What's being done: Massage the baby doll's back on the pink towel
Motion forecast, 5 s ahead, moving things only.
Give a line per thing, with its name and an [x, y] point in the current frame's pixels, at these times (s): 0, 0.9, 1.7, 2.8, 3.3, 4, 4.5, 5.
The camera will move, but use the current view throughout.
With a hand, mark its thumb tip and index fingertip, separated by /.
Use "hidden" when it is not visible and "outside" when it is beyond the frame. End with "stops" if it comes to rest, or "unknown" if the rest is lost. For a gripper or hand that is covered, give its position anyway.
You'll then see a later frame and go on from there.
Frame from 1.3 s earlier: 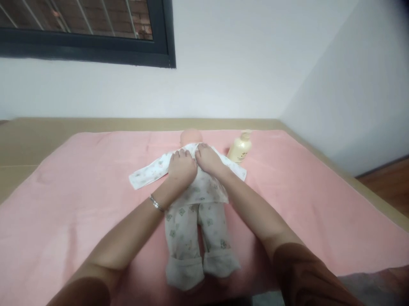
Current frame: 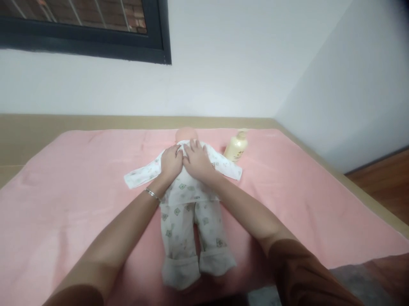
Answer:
left hand: [180, 151]/[182, 146] [179, 151]/[183, 148] [178, 152]/[183, 148] [176, 154]/[179, 149] [188, 150]/[192, 143] [220, 118]/[233, 120] [163, 116]/[183, 110] [170, 122]/[189, 114]
right hand: [186, 156]/[184, 144] [187, 154]/[185, 143] [187, 158]/[184, 149] [187, 158]/[184, 150] [223, 133]/[217, 121] [233, 127]/[233, 125] [231, 127]/[233, 126] [228, 125]/[230, 120]

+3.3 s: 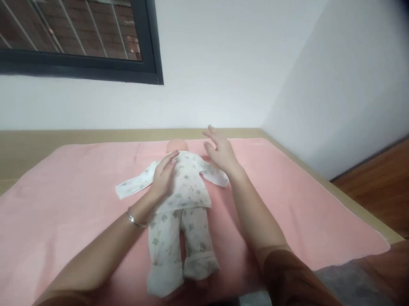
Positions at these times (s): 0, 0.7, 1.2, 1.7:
left hand: [174, 160]/[180, 154] [205, 131]/[218, 132] [151, 132]/[170, 125] [156, 137]/[174, 129]
right hand: [206, 144]/[202, 133] [217, 139]/[218, 136] [216, 138]/[219, 138] [211, 137]/[215, 132]

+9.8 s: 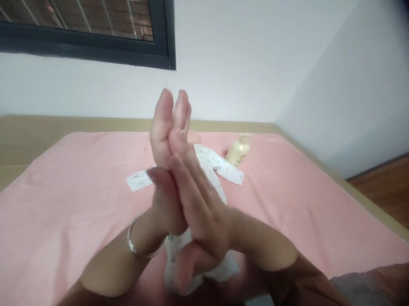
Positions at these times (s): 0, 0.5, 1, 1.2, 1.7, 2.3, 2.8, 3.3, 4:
baby doll in white patterned pajamas: [208, 170] [208, 170] [208, 170] [208, 170] [193, 199] stops

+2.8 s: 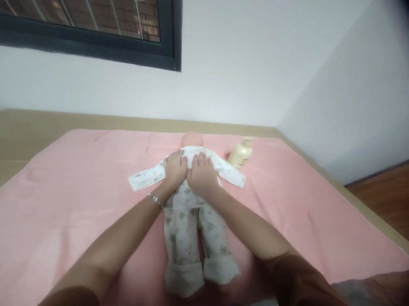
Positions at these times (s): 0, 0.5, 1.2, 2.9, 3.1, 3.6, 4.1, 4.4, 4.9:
left hand: [184, 157]/[185, 151] [182, 157]/[185, 152] [181, 158]/[184, 151] [183, 156]/[180, 151] [187, 162]/[185, 154] [186, 159]/[183, 150] [193, 164]/[190, 155] [184, 154]/[185, 150] [186, 155]/[186, 149]
right hand: [190, 168]/[195, 154] [196, 156]/[202, 147] [192, 163]/[194, 152] [188, 169]/[186, 156] [191, 162]/[188, 151] [190, 171]/[189, 157] [196, 156]/[200, 148] [189, 167]/[192, 154] [192, 156]/[197, 147]

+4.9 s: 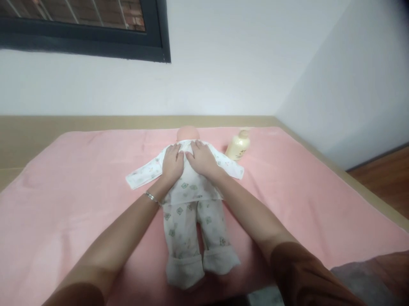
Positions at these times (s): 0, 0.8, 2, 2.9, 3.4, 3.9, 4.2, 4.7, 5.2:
left hand: [181, 152]/[181, 145] [182, 152]/[182, 145] [188, 158]/[189, 149] [182, 154]/[183, 146] [182, 154]/[183, 146] [185, 157]/[186, 148] stops

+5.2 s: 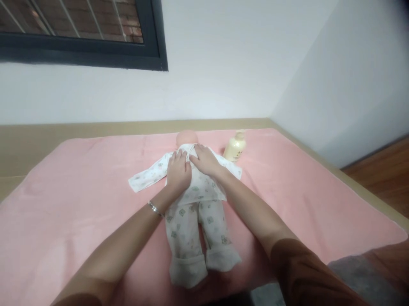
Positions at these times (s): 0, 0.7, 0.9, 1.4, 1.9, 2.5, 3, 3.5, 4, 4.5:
right hand: [190, 155]/[194, 145] [190, 155]/[194, 144] [190, 157]/[194, 145] [186, 160]/[188, 148] [188, 158]/[193, 147] [189, 155]/[191, 145] [187, 162]/[189, 152] [190, 158]/[193, 148] [188, 157]/[191, 146] [188, 158]/[190, 146]

